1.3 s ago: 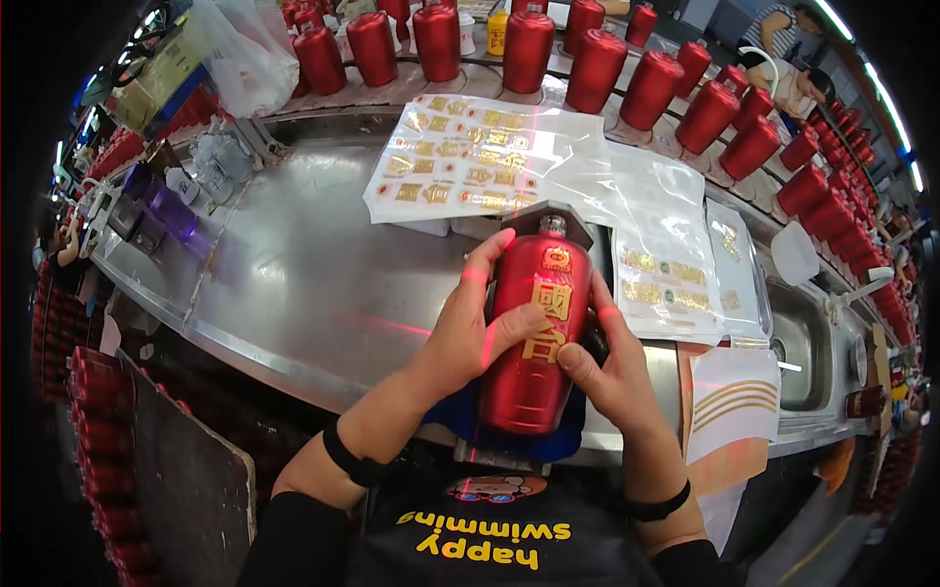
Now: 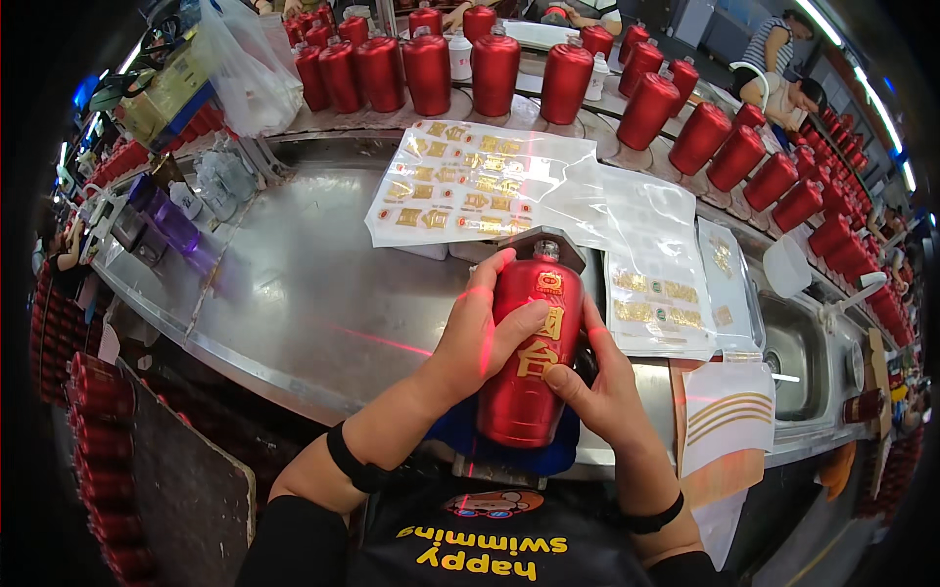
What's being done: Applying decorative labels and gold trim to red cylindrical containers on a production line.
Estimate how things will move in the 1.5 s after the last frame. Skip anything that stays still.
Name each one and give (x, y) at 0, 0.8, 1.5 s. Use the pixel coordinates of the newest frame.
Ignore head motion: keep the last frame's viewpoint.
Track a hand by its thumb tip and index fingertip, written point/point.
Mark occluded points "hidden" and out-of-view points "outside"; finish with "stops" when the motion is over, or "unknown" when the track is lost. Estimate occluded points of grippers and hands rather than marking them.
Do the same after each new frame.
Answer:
left hand: (539, 307)/(511, 254) (540, 299)/(513, 250) (559, 363)/(572, 289)

